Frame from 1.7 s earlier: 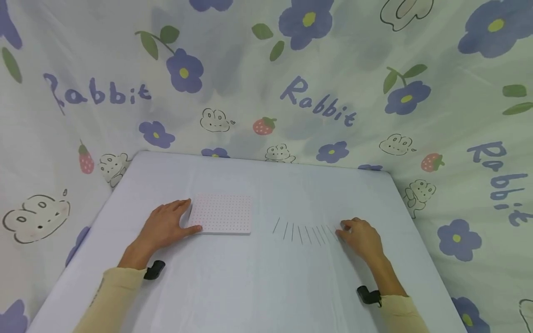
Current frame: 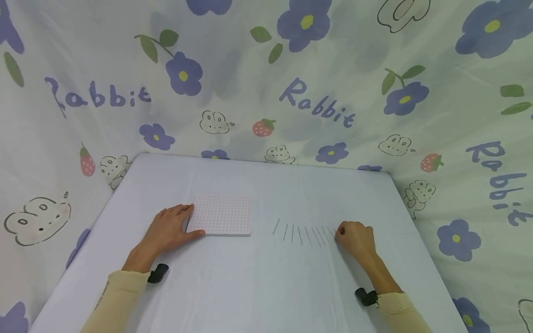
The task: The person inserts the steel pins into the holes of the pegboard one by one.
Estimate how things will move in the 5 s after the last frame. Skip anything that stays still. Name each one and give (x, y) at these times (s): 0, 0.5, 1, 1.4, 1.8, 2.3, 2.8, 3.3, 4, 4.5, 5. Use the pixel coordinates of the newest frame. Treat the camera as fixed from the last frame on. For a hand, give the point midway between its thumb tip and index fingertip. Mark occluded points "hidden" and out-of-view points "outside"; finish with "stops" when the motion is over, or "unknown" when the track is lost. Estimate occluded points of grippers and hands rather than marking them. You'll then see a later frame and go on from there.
thin steel pin: (333, 230) (332, 231) (322, 222) (290, 206) (257, 203) (248, 204) stops
right hand: (333, 235) (331, 236) (318, 222) (283, 204) (250, 200) (240, 201) (238, 200) (238, 202) (240, 204) stops

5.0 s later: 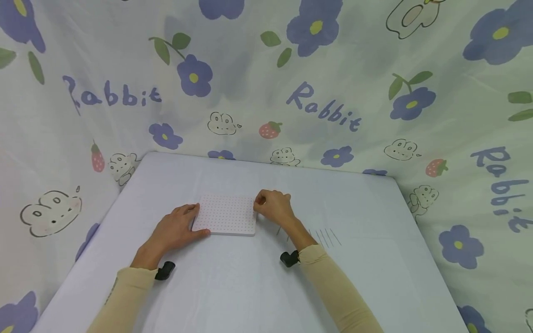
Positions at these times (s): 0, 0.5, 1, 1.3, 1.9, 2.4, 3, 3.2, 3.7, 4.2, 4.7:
right hand: (246, 205) (252, 202) (277, 195) (293, 195) (321, 204) (328, 215) (328, 236) stops

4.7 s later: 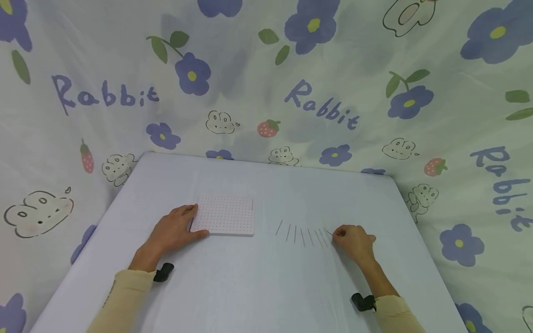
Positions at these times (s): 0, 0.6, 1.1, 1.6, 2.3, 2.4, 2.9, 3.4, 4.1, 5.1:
thin steel pin: (330, 232) (329, 233) (323, 213) (294, 198) (268, 195) (266, 194) (259, 198) (254, 204) (253, 207) (252, 208)
right hand: (328, 238) (329, 238) (318, 219) (288, 202) (261, 198) (259, 197) (251, 200) (246, 204) (244, 208) (243, 210)

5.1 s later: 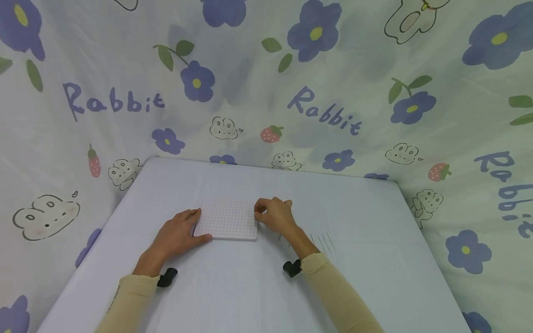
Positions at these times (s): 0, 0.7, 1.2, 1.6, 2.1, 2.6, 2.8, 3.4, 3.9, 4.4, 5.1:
right hand: (246, 214) (248, 214) (264, 209) (286, 206) (312, 212) (321, 227) (324, 234) (324, 243) stops

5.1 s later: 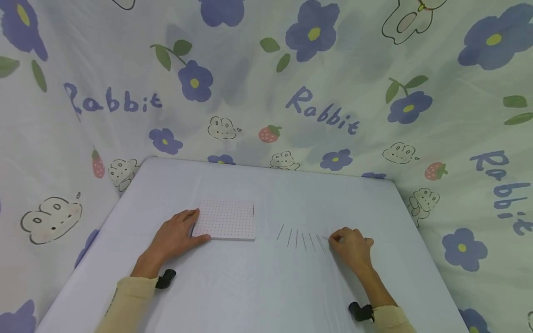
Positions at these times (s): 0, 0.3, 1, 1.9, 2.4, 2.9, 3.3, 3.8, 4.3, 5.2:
thin steel pin: (325, 238) (325, 233) (311, 212) (277, 196) (262, 197) (255, 204) (253, 211) (253, 213) stops
right hand: (323, 241) (321, 237) (305, 214) (270, 199) (256, 201) (248, 207) (245, 211) (245, 214) (244, 215) (250, 214)

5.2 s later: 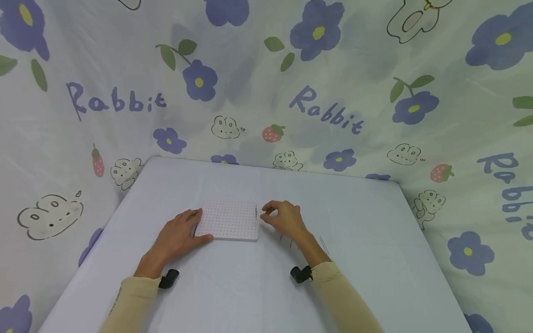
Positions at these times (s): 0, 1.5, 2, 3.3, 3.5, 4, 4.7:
thin steel pin: (323, 243) (323, 243) (323, 243) (324, 240) (323, 239) (325, 238) (318, 226)
right hand: (253, 214) (317, 231) (317, 237) (319, 242) (321, 243) (322, 244) (312, 230)

